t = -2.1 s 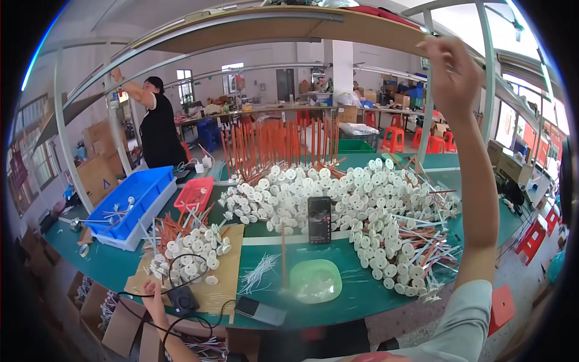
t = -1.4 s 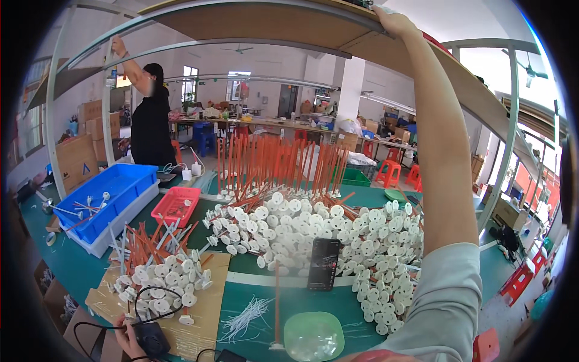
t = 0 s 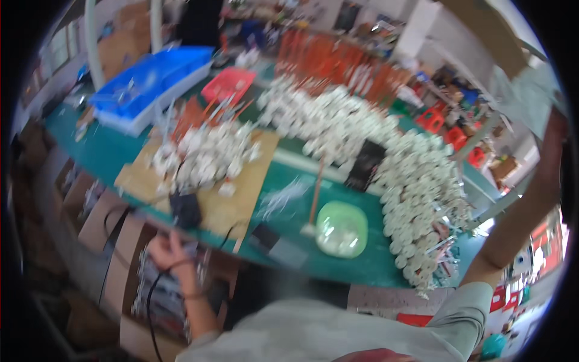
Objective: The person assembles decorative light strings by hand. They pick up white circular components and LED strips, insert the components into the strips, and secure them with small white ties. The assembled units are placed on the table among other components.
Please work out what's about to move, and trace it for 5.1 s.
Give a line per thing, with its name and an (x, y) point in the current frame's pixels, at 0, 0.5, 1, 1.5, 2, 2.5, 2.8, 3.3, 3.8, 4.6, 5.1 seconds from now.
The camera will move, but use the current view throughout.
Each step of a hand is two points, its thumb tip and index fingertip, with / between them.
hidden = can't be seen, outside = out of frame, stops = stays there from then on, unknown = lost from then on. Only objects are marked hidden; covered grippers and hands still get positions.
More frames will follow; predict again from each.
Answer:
clear plastic bag: hidden hidden hidden (326, 234) (358, 232) (356, 254) (372, 263) (347, 299) (333, 298) (306, 289) (291, 295)
gray power bank: (279, 246) (279, 246) (270, 249) (260, 252) (248, 255) (289, 308) (292, 245) (304, 330) (290, 305) (231, 302) outside
small black box with fan vent: (185, 209) (185, 209) (185, 209) (185, 209) (185, 209) (220, 268) (224, 272) (230, 278) (231, 269) (224, 257) (241, 278)
black cable: (149, 290) (170, 285) (180, 287) (178, 295) (180, 309) (202, 353) (205, 347) (214, 353) (207, 351) (191, 348) (272, 356)
left hand: (175, 228)/(171, 239) (194, 260)/(188, 263) (276, 258)/(274, 244) (272, 261)/(273, 235) (254, 278)/(238, 238) (275, 313)/(301, 277) (285, 243)/(308, 221) (284, 345)/(321, 292) (271, 332)/(297, 282) (240, 325)/(249, 275) (265, 356)/(272, 335)

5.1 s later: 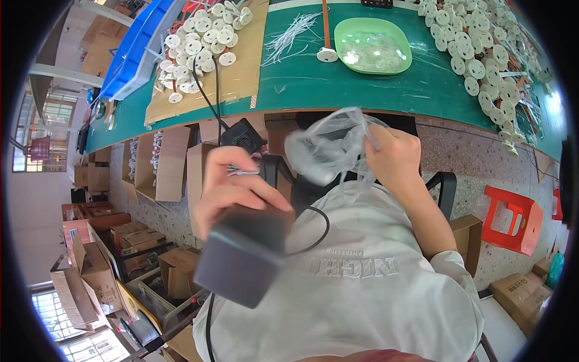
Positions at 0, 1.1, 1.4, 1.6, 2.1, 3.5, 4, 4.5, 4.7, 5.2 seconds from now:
clear plastic bag: (330, 147) (333, 151) (300, 144) (290, 157) (310, 151) (334, 160) (337, 159) (301, 176) (295, 182) (287, 198)
gray power bank: (242, 255) (325, 147) (284, 134) (268, 138) (342, 130) (342, 161) (345, 161) (306, 184) (298, 189) hidden
small black box with fan vent: (242, 138) (247, 137) (239, 136) (232, 132) (235, 137) (229, 143) stops
black cable: (321, 237) (256, 255) stops
left hand: (272, 233)/(272, 197) (297, 129)/(335, 127) (252, 131)/(289, 110) (297, 138)/(291, 121) (322, 147)/(333, 124) (278, 195)/(281, 191) (291, 188)/(296, 186) (254, 210)/(253, 211) (245, 219)/(247, 220) (227, 239)/(231, 236)
right hand: (369, 140)/(371, 136) (343, 225)/(331, 209) (355, 199)/(361, 186) (365, 224)/(365, 217) (355, 167)/(362, 100) (299, 190)/(301, 187) (294, 190)/(296, 184) (317, 165)/(321, 175) (303, 157)/(304, 169) (272, 169)/(278, 178)

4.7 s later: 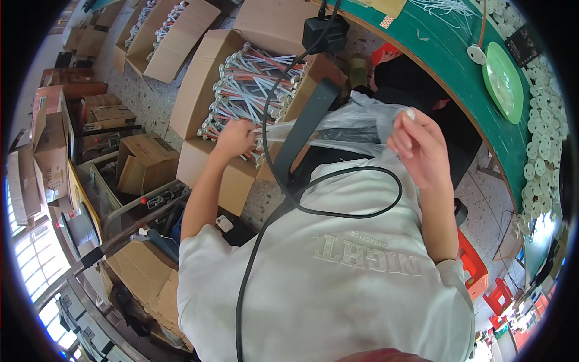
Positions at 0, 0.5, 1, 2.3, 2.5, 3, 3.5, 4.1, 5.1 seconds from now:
clear plastic bag: (353, 127) (330, 137) (304, 139) (270, 142) (273, 139) (274, 125) (249, 131) (277, 114) (345, 115)
left hand: (253, 132)/(252, 134) (219, 146)/(224, 145) (189, 153)/(190, 151) (207, 149)/(211, 147) (210, 136)/(218, 131) (189, 118)/(196, 117) (155, 127)/(164, 126) (220, 121)/(227, 114) (351, 117)/(363, 114)
right hand: (407, 117)/(400, 129) (354, 102)/(355, 115) (326, 115)/(328, 128) (347, 138)/(353, 134) (358, 127)/(370, 132) (356, 128)/(367, 132) (338, 126)/(342, 128) (363, 118)/(371, 134) (369, 110)/(366, 105)

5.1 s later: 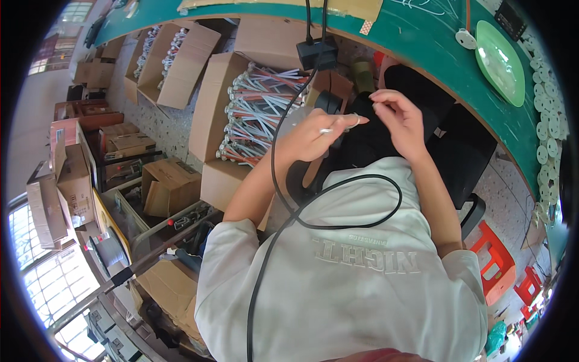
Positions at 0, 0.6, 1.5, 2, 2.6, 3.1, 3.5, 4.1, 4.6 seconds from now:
clear plastic bag: (342, 127) (338, 133) (305, 113) (309, 130) (310, 131) (305, 127) (307, 130) (326, 128) (307, 140)
left hand: (347, 129)/(361, 123) (326, 123)/(339, 125) (300, 127)/(296, 129) (298, 148)/(283, 151) (280, 144)/(275, 144) (285, 127)/(288, 138) (293, 136)/(291, 141) (311, 124)/(319, 116) (306, 155)/(309, 131)
right hand: (365, 118)/(361, 114) (363, 145)/(362, 140) (324, 127)/(329, 123) (363, 158)/(374, 156) (392, 145)/(400, 151) (328, 152)/(347, 152) (344, 142)/(361, 143) (335, 155)/(324, 145) (337, 155)/(324, 144)

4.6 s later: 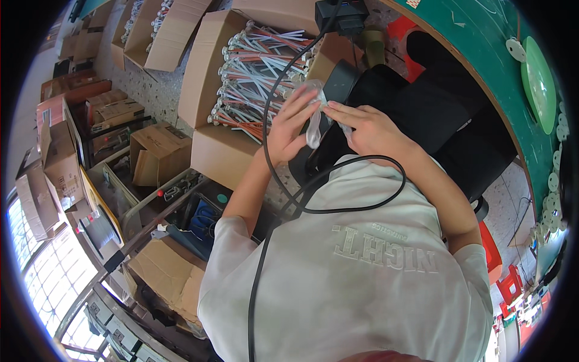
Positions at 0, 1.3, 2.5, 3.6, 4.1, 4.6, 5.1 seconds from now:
clear plastic bag: (317, 113) (323, 118) (330, 114) (315, 113) (310, 111) (317, 113) (317, 113)
left hand: (314, 131)/(320, 103) (329, 106)/(325, 114) (317, 119)/(317, 117) (310, 106)/(307, 99) (308, 115)/(294, 124) (271, 97)/(268, 96) outside
right hand: (348, 133)/(335, 119) (360, 73)/(353, 48) (327, 96)/(319, 93) (332, 109)/(337, 104) (345, 108)/(344, 105) (482, 353)/outside outside

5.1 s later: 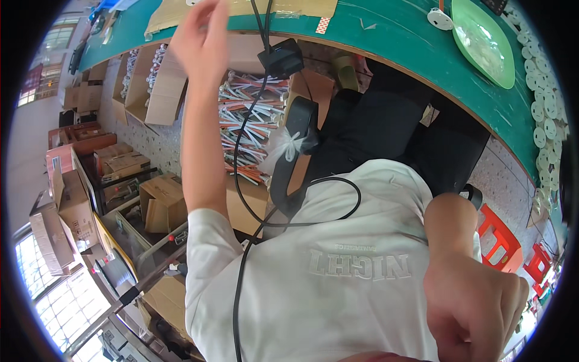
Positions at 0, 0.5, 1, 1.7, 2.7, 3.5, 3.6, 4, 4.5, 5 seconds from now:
small black box with fan vent: (281, 59) (281, 59) (275, 80) (279, 117) hidden hidden hidden hidden hidden hidden
black cable: (263, 224) (265, 222) (267, 227) (280, 222) (287, 185) (281, 207) (280, 211) (275, 233) hidden hidden
left hand: (224, 6)/(219, 4) outside (189, 52)/(195, 53) (246, 156)/(248, 162) (284, 226)/(278, 223) unknown
right hand: (454, 361)/outside (460, 349)/(460, 342) (470, 341)/(459, 339) (383, 181)/(392, 166) (308, 96)/(311, 93) (311, 182)/(302, 166) (314, 182)/(309, 170) (345, 186)/(343, 175) (511, 145)/(516, 142) unknown

